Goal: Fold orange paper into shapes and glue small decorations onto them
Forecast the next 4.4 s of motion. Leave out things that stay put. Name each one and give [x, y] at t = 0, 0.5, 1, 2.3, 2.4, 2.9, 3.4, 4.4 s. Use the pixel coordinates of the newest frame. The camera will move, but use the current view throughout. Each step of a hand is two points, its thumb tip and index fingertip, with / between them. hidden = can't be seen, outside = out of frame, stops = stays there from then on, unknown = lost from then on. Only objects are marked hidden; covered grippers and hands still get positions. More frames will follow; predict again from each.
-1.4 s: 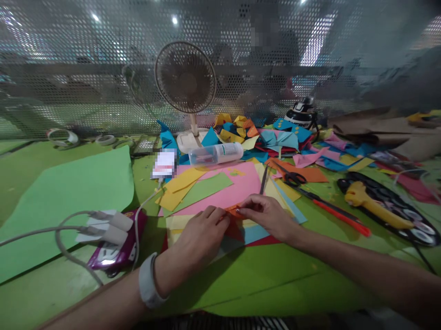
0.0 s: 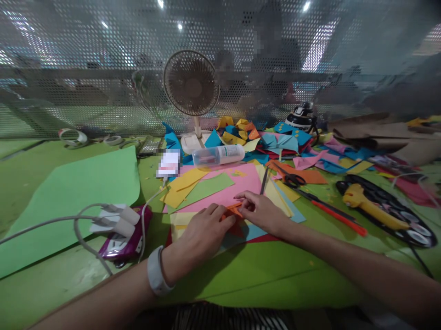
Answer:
right hand: [241, 209]/[235, 200] [239, 208]/[233, 200] [240, 208]/[234, 200] [244, 206]/[237, 198] [244, 207]/[237, 198] [244, 208]/[237, 203] [243, 208]/[238, 205] [247, 241]/[238, 212]

